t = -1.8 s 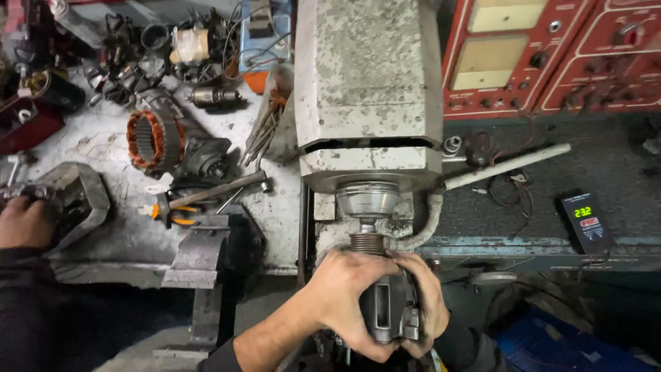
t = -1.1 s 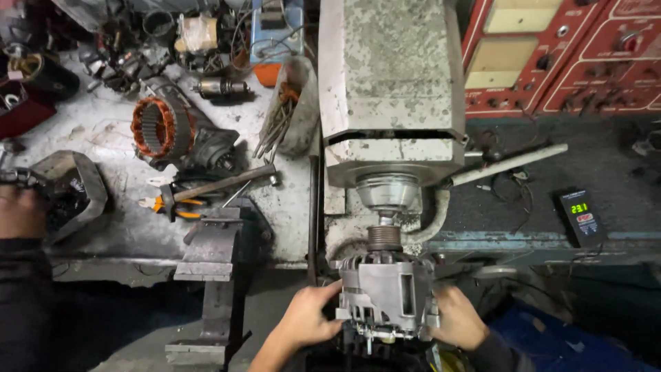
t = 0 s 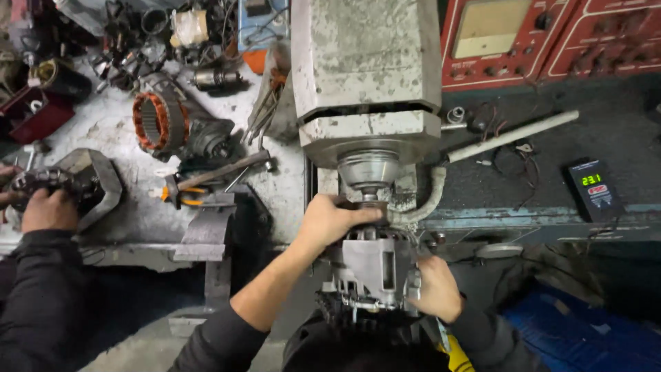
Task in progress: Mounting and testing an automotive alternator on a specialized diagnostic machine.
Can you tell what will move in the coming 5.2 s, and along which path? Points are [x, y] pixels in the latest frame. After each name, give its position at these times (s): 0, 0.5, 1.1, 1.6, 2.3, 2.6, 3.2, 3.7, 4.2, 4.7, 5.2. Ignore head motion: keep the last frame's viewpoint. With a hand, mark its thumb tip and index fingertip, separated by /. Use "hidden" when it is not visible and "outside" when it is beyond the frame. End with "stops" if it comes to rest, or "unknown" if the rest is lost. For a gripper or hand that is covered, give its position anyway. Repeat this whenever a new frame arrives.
silver automotive alternator: [372, 267] [376, 272] [371, 263] [371, 263] [371, 263] [371, 263] [367, 260] [368, 266] [359, 277] [365, 267] [365, 267]
clamping chain with black star knob: [362, 315] [362, 315] [369, 328] [371, 361] [364, 332] [364, 323] [366, 307] [371, 314] [365, 320] [370, 312] [375, 293]
left hand: [374, 221]/[358, 219] [312, 227]/[337, 227] [331, 328]/[326, 313] outside [333, 312]/[321, 289] [338, 311]/[325, 284] [352, 313]/[334, 277] [361, 317]/[341, 288] [366, 323]/[370, 270] [332, 300]/[323, 274] [345, 296]/[329, 270]
right hand: [405, 289]/[411, 271] [430, 258]/[421, 234] [421, 349]/[399, 316] outside/[405, 346] [403, 346]/[422, 316] [404, 344]/[417, 302] [397, 324]/[417, 293] [390, 326]/[411, 293] [381, 326]/[393, 290] [389, 328]/[406, 303] [401, 312]/[408, 276]

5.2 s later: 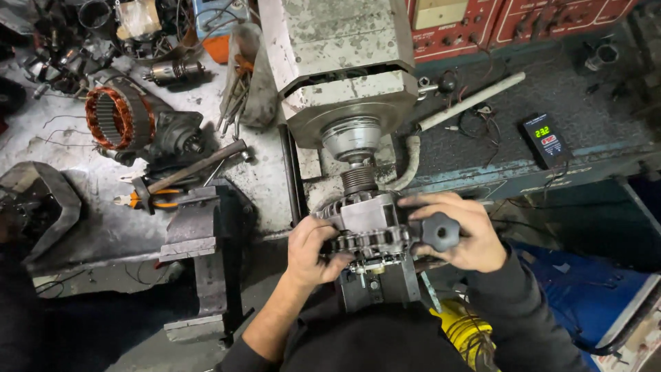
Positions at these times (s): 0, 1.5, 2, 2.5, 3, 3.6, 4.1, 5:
left hand: [353, 253]/[333, 232] [330, 234]/[327, 232] [321, 223]/[320, 211] [311, 217]/[307, 201] [322, 234]/[324, 239] [341, 223]/[324, 228] [348, 175]/[332, 166] [350, 254]/[341, 230]
right hand: [413, 253]/[414, 218] [422, 245]/[465, 218] [438, 207]/[419, 188] [419, 200]/[416, 177] [486, 233]/[459, 187] [424, 259]/[462, 224] [431, 260]/[423, 199] [469, 249]/[430, 228]

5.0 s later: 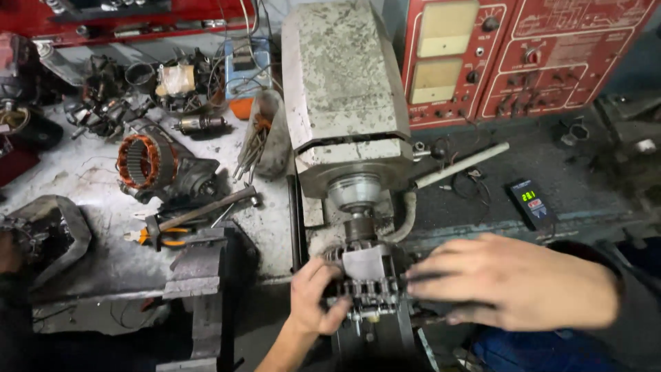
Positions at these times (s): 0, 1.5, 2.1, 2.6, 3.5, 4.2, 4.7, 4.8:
left hand: [345, 298]/[337, 275] [343, 308]/[329, 277] [338, 305]/[326, 276] [339, 305]/[326, 276] [340, 307]/[326, 276] [340, 307]/[327, 277] [313, 287]/[314, 268] [315, 266]/[311, 249]
right hand: [452, 297]/[416, 275] [426, 305]/[447, 275] [419, 309]/[437, 269] [430, 307]/[446, 274] [427, 299]/[442, 265] [424, 305]/[456, 278] [440, 263]/[455, 243] [427, 249]/[423, 224]

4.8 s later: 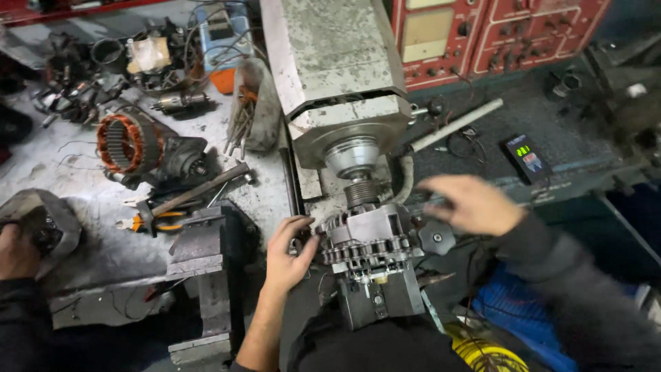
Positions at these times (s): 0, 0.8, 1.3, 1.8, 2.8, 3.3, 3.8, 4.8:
left hand: [315, 239]/[310, 222] [305, 246]/[299, 236] [345, 319]/[345, 311] [358, 284]/[361, 271] [369, 305]/[364, 291] [338, 335]/[328, 328] [330, 302]/[327, 293] [321, 318]/[323, 308]
right hand: [426, 211]/[421, 187] [455, 255]/[409, 227] [421, 263]/[453, 244] [487, 306]/[483, 237] [448, 277]/[419, 226] [424, 274]/[416, 222] [428, 260]/[428, 212] [432, 263]/[429, 239]

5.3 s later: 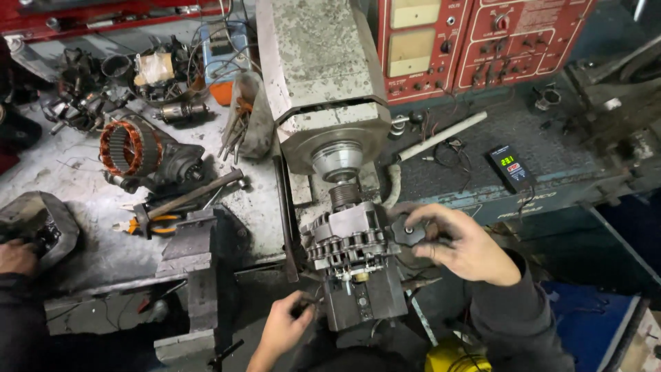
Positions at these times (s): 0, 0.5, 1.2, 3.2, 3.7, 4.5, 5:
clamping chain with black star knob: [364, 239] [380, 226] stops
left hand: [313, 310]/[313, 302] [318, 164]/[330, 173] [313, 209]/[312, 207] unknown
right hand: [413, 254]/[418, 227] [413, 258]/[443, 250] [425, 252]/[407, 219] [497, 148]/[504, 140] [488, 24]/[495, 27] [423, 211]/[425, 223] [405, 225]/[402, 244]

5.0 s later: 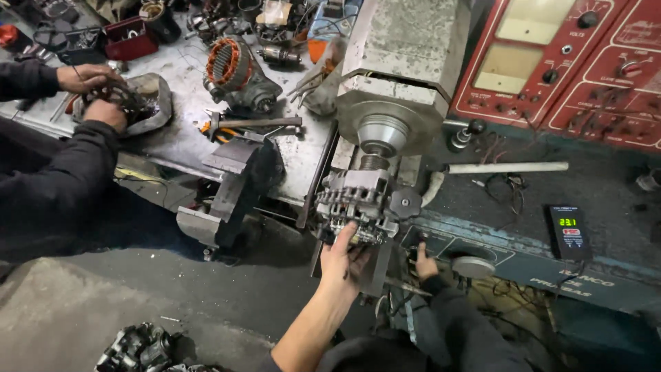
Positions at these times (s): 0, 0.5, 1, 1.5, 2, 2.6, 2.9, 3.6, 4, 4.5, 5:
clamping chain with black star knob: [367, 195] [367, 195] [357, 191] [362, 191] [364, 201] [360, 188] stops
left hand: [353, 228]/[346, 224] [352, 225]/[344, 221] [351, 223]/[344, 219] [351, 223]/[343, 218] [349, 228]/[343, 225] [346, 223]/[343, 219] [335, 235]/[336, 228] [340, 279]/[334, 267] [317, 262]/[317, 247] [321, 233]/[315, 220] [324, 275]/[320, 268]
right hand: [421, 242]/[411, 260] [408, 251]/[407, 250] [391, 215]/[399, 189] [380, 207]/[410, 196] [414, 247]/[425, 249] [375, 202]/[404, 188] [370, 203]/[402, 198] [373, 196]/[404, 193] stops

